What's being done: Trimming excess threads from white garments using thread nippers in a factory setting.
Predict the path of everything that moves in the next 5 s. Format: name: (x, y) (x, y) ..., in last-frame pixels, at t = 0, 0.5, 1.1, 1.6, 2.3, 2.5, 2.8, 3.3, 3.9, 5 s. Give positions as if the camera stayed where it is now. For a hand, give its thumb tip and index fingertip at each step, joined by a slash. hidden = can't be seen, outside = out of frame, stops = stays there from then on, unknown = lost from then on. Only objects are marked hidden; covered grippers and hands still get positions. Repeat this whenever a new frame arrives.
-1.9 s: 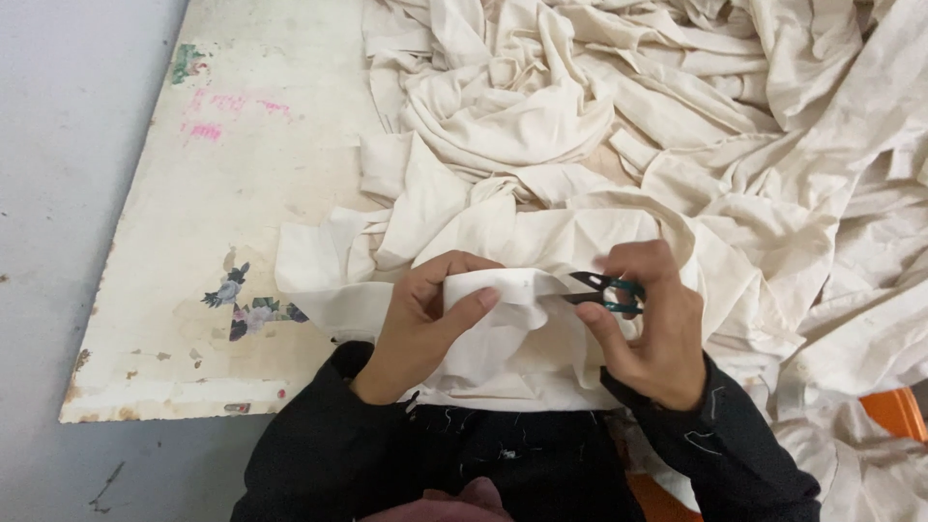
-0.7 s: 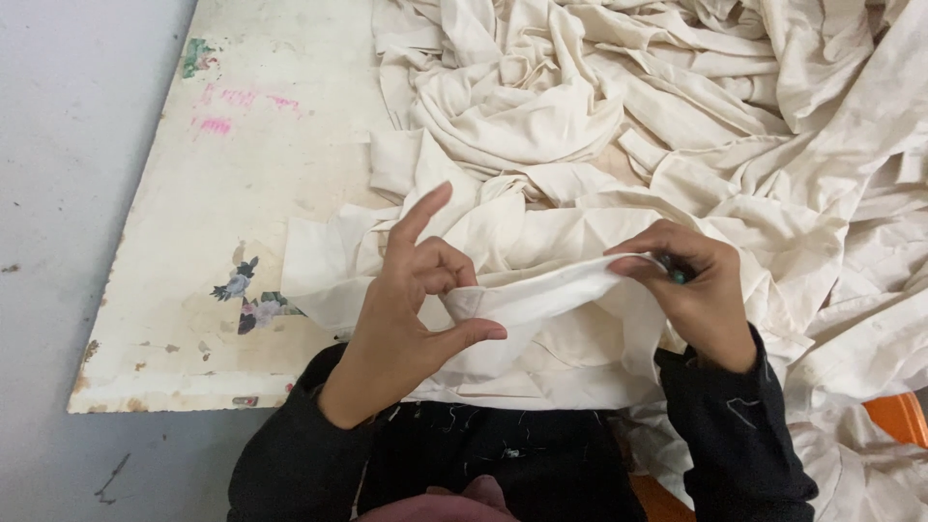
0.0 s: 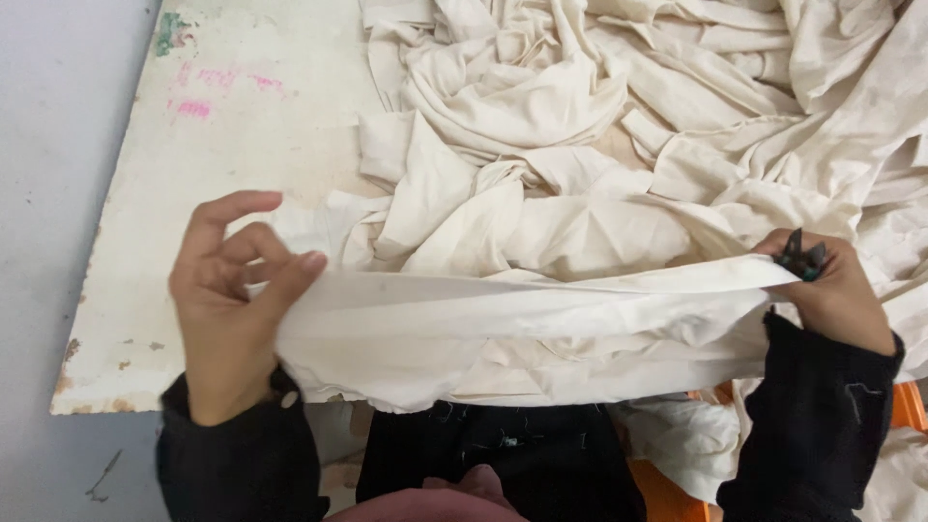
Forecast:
black and teal thread nippers: (799, 258) (569, 294) (478, 267) (469, 268) (449, 263) (487, 247) (524, 243) (591, 224) (638, 218) (538, 239)
white collared button-up shirt: (522, 312) (495, 306) (459, 296) (452, 293) (446, 283) (449, 280) (470, 277) (532, 272) (540, 266) (524, 274)
left hand: (324, 254)/(284, 204) (452, 277)/(465, 257) (428, 262)/(442, 259) (432, 270)/(428, 274) (431, 253)/(438, 273) (431, 252)/(438, 272) (408, 248)/(422, 256) (507, 219)/(505, 249) (478, 205)/(466, 209) (505, 223)/(505, 253)
right hand: (753, 288)/(754, 262) (566, 295)/(526, 276) (468, 280)/(458, 253) (457, 276)/(455, 263) (451, 264)/(450, 262) (467, 260)/(466, 241) (493, 258)/(489, 242) (547, 238)/(545, 234) (595, 232)/(590, 228) (528, 249)/(528, 237)

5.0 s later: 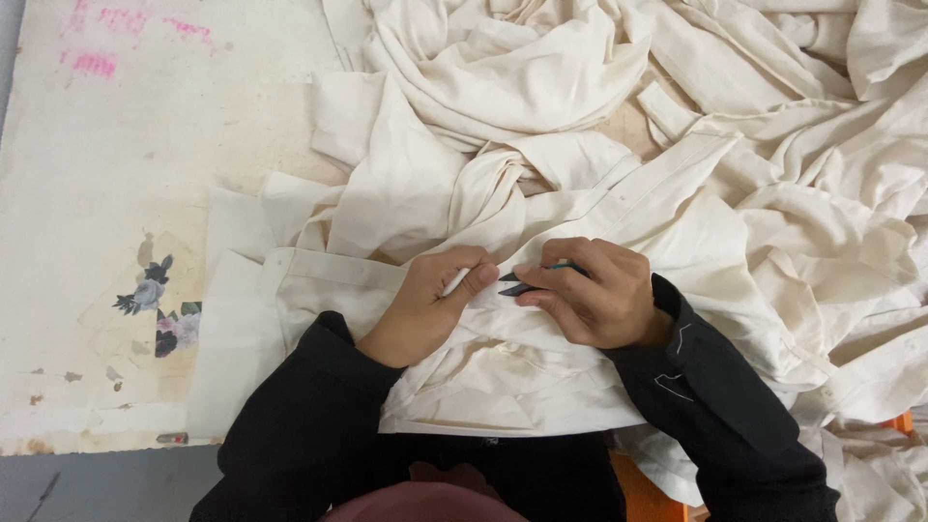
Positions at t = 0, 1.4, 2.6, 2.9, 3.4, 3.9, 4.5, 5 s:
black and teal thread nippers: (534, 278) (583, 249) (660, 248) (799, 341) (899, 264) (874, 359) (842, 463) (682, 410)
white collared button-up shirt: (515, 319) (512, 321) (534, 328) (575, 393) (582, 351) (500, 201) (477, 246) (481, 270)
left hand: (493, 252)/(492, 286) (499, 257)/(499, 278) (441, 256)/(455, 280) (457, 334)/(429, 370) (388, 251)/(398, 208) (88, 293)/(63, 277) (621, 384)/(647, 398) (600, 388)/(587, 347)
right hand: (520, 291)/(521, 274) (552, 260)/(566, 212) (612, 261)/(615, 252) (716, 332)/(717, 339) (879, 227)/(856, 227) (890, 320)/(857, 318) (816, 394)/(807, 418) (661, 406)/(677, 389)

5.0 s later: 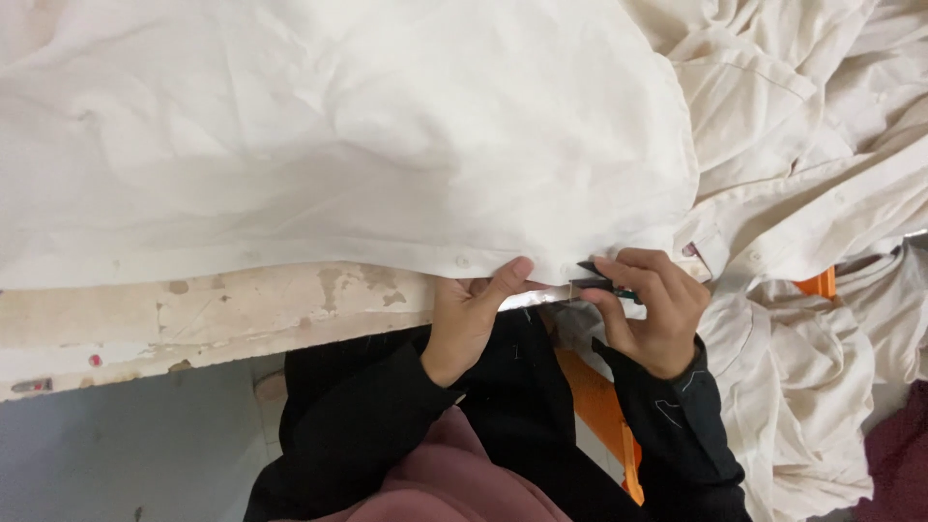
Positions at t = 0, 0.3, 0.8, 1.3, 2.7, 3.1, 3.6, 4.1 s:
black and teal thread nippers: (606, 283) (599, 283) (529, 290) (461, 283) (282, 307) (268, 325) (362, 321) (301, 335)
white collared button-up shirt: (377, 152) (380, 154) (361, 160) (326, 159) (237, 171) (230, 180) (242, 172) (248, 180)
left hand: (525, 276)/(513, 236) (531, 272)/(521, 234) (423, 268)/(421, 234) (424, 274)/(421, 239) (318, 303)/(313, 298) (307, 305)/(313, 307) (351, 336)/(333, 293) (243, 328)/(240, 304)
right hand: (585, 282)/(601, 262) (579, 281)/(593, 262) (504, 290)/(511, 269) (450, 283)/(452, 271) (276, 320)/(271, 299) (273, 334)/(245, 324) (339, 309)/(322, 316) (296, 348)/(285, 325)

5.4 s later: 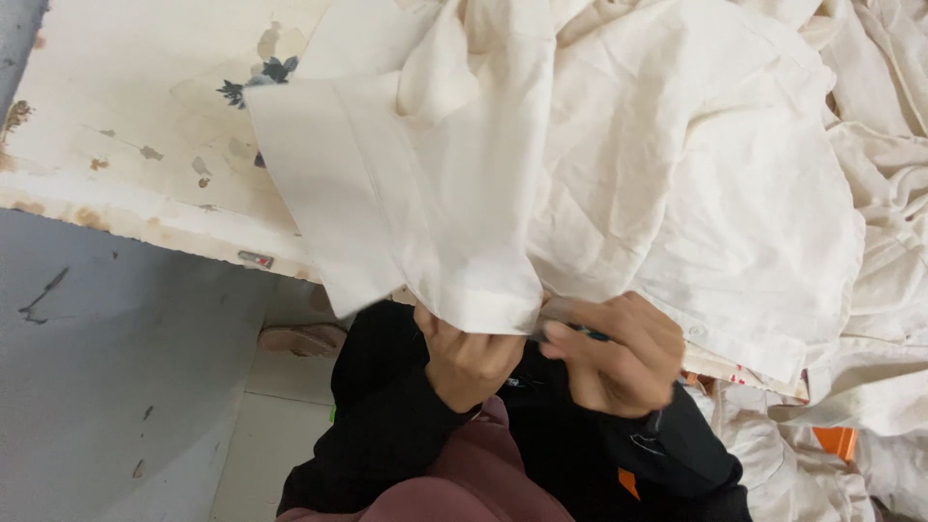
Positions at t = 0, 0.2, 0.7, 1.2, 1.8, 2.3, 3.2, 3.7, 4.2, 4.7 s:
black and teal thread nippers: (568, 334) (585, 337) (576, 377) (528, 339) (528, 339) (585, 391) (732, 381) (727, 373) (738, 293) (720, 369)
white collared button-up shirt: (558, 174) (558, 172) (560, 177) (560, 186) (562, 184) (584, 177) (654, 186) (616, 198) (609, 222) (603, 209)
left hand: (526, 300)/(529, 299) (537, 309)/(532, 298) (493, 356)/(491, 320) (485, 343)/(429, 294) (483, 340)/(432, 278) (479, 343)/(452, 305) (474, 246)/(479, 197) (565, 364)/(584, 355) (415, 366)/(339, 341) (618, 355)/(626, 296)
right hand: (541, 331)/(540, 328) (562, 347)/(574, 319) (570, 309)/(550, 305) (516, 353)/(520, 327) (516, 347)/(521, 326) (529, 389)/(532, 351) (731, 355)/(729, 339) (709, 335)/(717, 318) (700, 278)/(710, 263) (666, 374)/(666, 352)

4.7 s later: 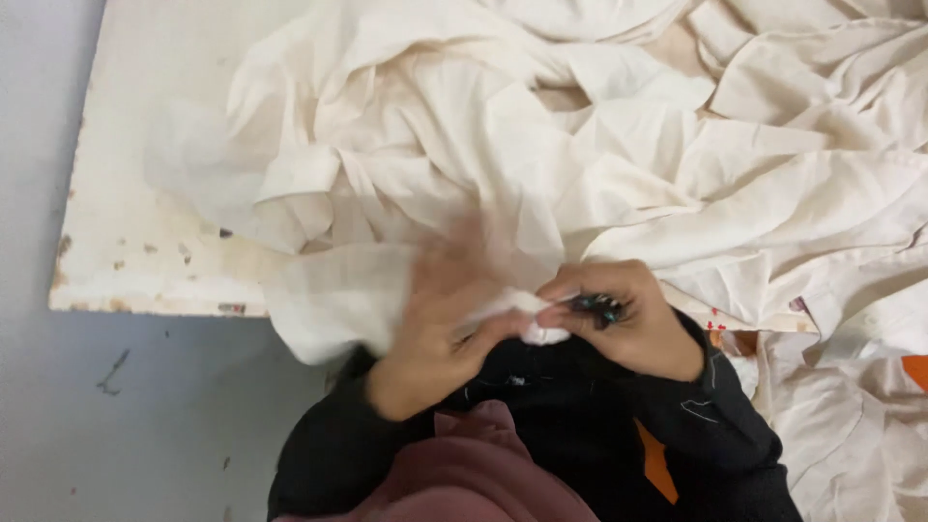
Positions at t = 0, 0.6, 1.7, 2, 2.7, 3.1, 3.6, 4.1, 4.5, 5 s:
black and teal thread nippers: (596, 307) (642, 278) (644, 289) (629, 281) (586, 304) (676, 276) (652, 252) (702, 251) (735, 263) (758, 261)
white collared button-up shirt: (450, 196) (460, 216) (449, 210) (447, 209) (459, 199) (469, 200) (461, 196) (449, 199) (444, 199) (450, 204)
left hand: (506, 318)/(517, 266) (299, 244)/(273, 238) (323, 251)/(320, 289) (331, 263)/(326, 290) (431, 280)/(423, 249) (323, 185)/(308, 217) (356, 202)/(380, 234) (332, 238)/(338, 237) (388, 233)/(426, 226) (352, 205)/(331, 202)
right hand: (550, 325)/(540, 304) (598, 292)/(601, 284) (594, 295)/(592, 285) (582, 279)/(579, 262) (553, 303)/(555, 263) (618, 271)/(612, 276) (598, 253)/(593, 231) (624, 255)/(625, 224) (739, 234)/(727, 208) (692, 252)/(687, 252)

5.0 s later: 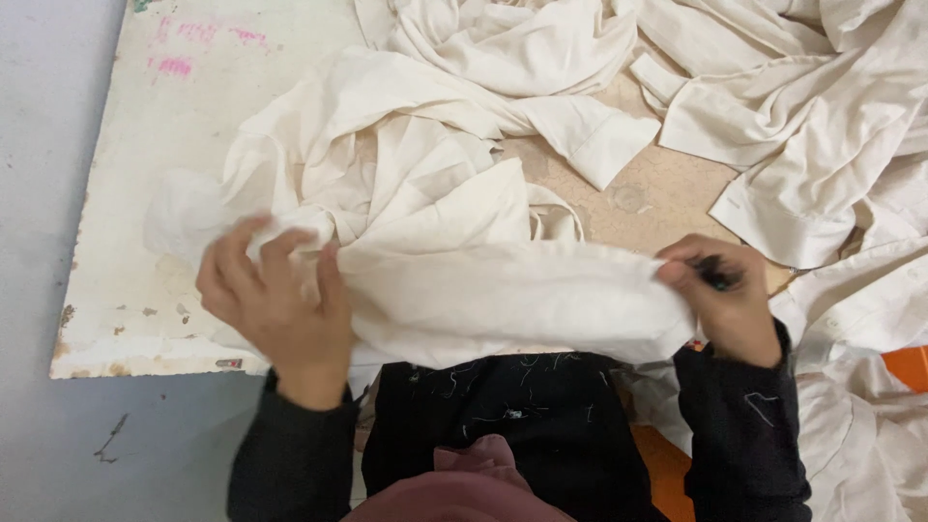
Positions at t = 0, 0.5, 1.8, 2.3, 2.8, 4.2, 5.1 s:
black and teal thread nippers: (713, 271) (609, 287) hidden (730, 188) (648, 203) hidden (611, 225)
white collared button-up shirt: (428, 239) (407, 239) hidden (455, 259) (522, 265) (457, 268) (434, 256)
left hand: (337, 246)/(318, 245) (514, 317)/(494, 313) (429, 463)/(475, 427) (169, 198)/(193, 217) (500, 241)/(513, 243) (247, 225)/(250, 225) (305, 250)/(267, 232)
right hand: (655, 267)/(650, 268) (565, 280)/(550, 268) unknown

